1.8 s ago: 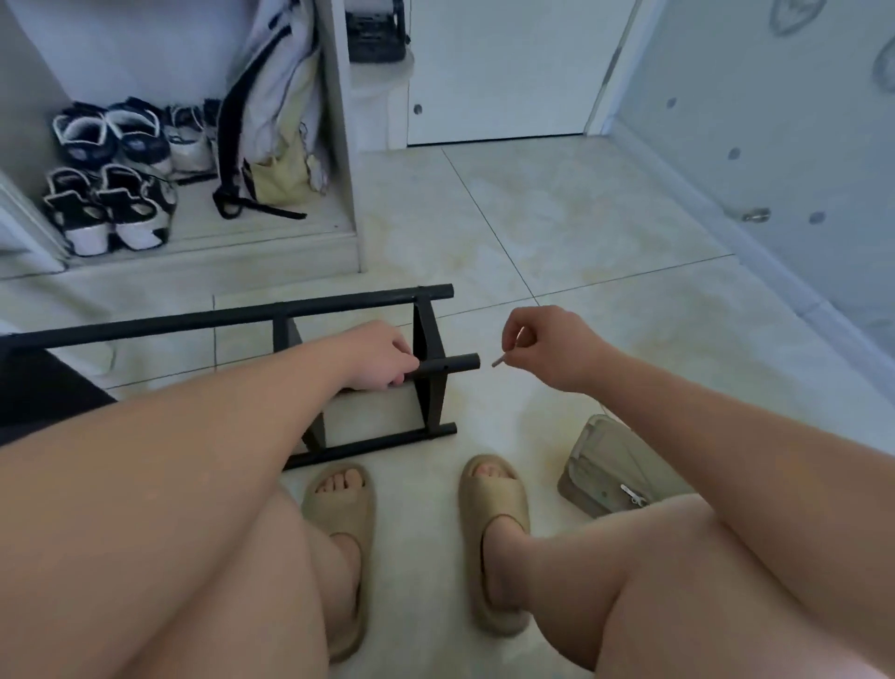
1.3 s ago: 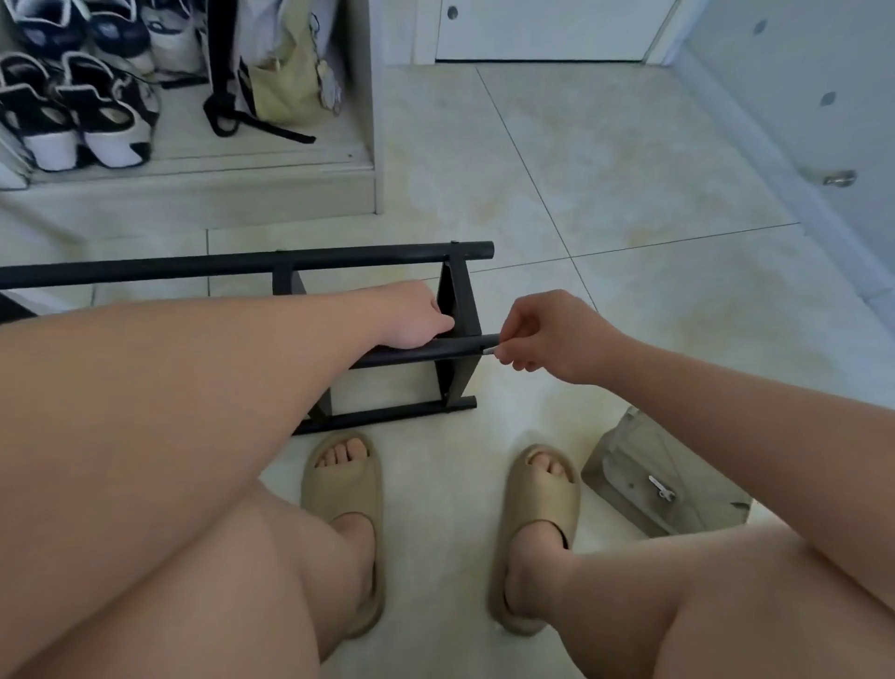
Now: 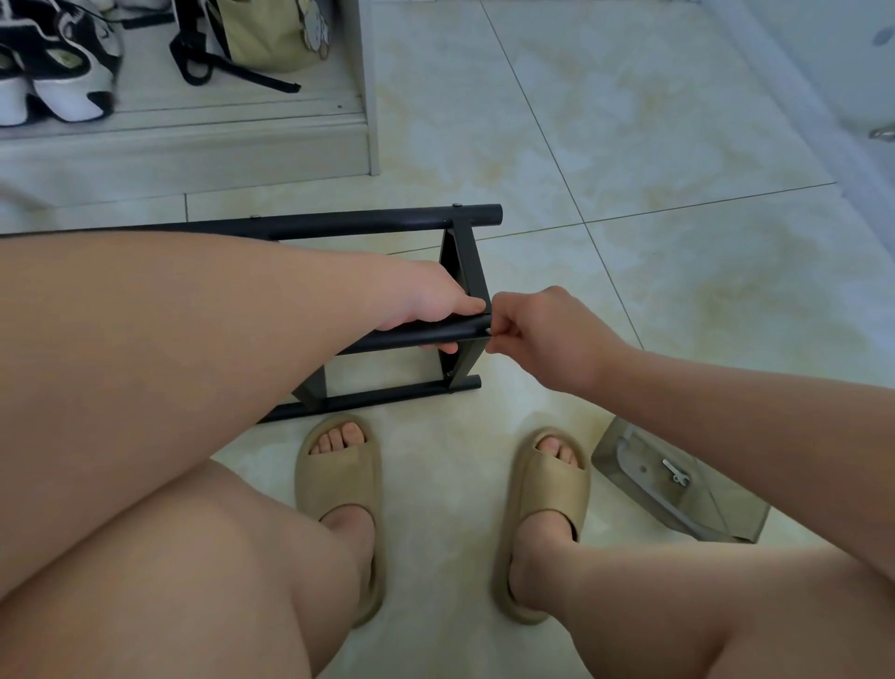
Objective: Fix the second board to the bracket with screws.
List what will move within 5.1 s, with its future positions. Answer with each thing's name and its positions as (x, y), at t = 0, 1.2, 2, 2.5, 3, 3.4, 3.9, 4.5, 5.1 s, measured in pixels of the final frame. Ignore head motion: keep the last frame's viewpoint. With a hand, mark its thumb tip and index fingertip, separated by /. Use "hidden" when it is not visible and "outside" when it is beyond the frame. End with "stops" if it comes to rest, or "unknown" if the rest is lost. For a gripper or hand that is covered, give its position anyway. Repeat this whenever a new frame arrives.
black metal shelf rack: (268, 232) (264, 233) (262, 234) (262, 233) (262, 233) (267, 266) (288, 283) stops
translucent gray plastic container: (680, 483) (680, 483) (680, 483) (680, 483) (680, 483) (680, 483) (680, 483) (701, 463) (700, 460)
left hand: (485, 301)/(466, 326) (483, 298)/(467, 323) (480, 298)/(469, 322) (481, 298)/(467, 323) (482, 302)/(468, 322) (447, 300)/(445, 302) (679, 404)/(666, 347) (645, 436)/(653, 397) (636, 432)/(656, 395)
right hand: (490, 340)/(505, 339) (487, 338)/(501, 340) (496, 339)/(504, 336) (493, 333)/(498, 338) (482, 328)/(520, 312) (525, 336)/(533, 312) (692, 452)/(702, 377) (702, 496)/(681, 465) (699, 483)/(685, 477)

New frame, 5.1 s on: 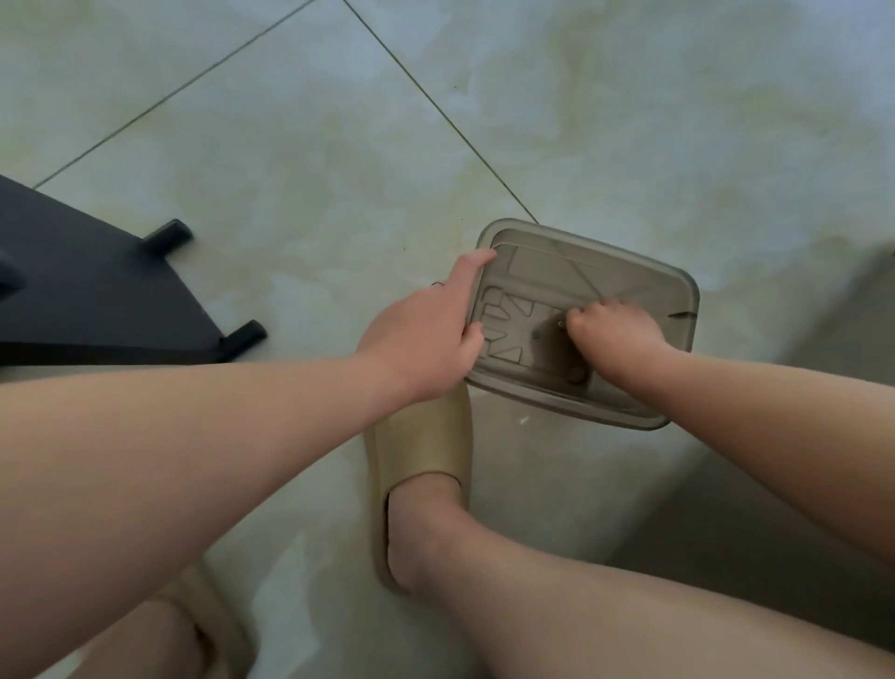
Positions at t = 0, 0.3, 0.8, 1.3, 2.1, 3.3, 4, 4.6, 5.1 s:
black metal shelf rack: (70, 280) (70, 280) (70, 280) (70, 280) (70, 280) outside outside outside outside
translucent gray plastic container: (576, 319) (576, 325) (574, 326) (573, 327) (554, 354) stops
right hand: (605, 325)/(589, 322) (579, 360)/(569, 343) (582, 364)/(571, 348) (561, 372)/(553, 360) unknown

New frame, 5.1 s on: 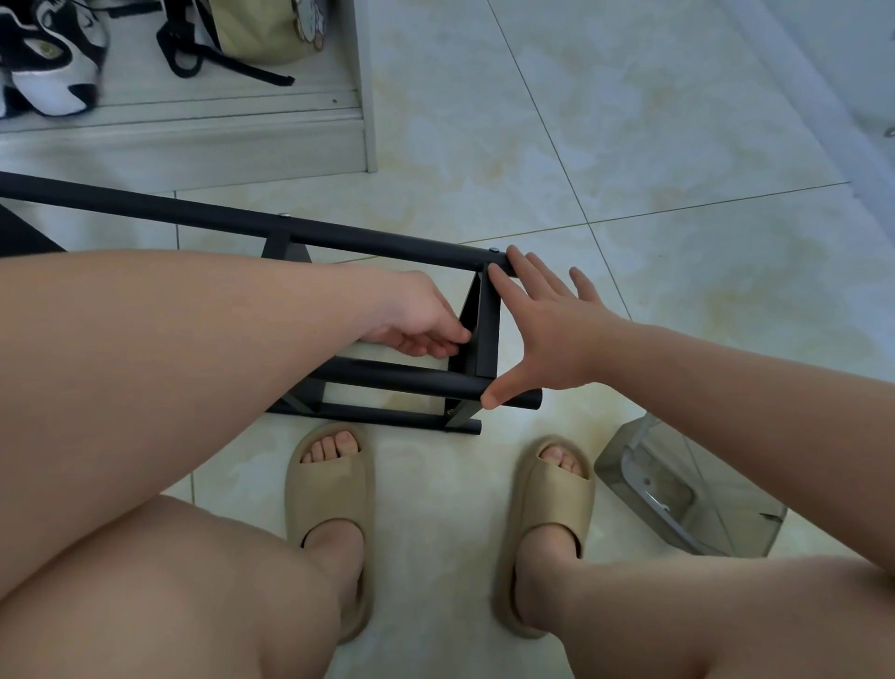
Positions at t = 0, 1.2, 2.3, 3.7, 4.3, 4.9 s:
left hand: (467, 338)/(460, 341) (465, 348)/(467, 352) (467, 372)/(475, 371) stops

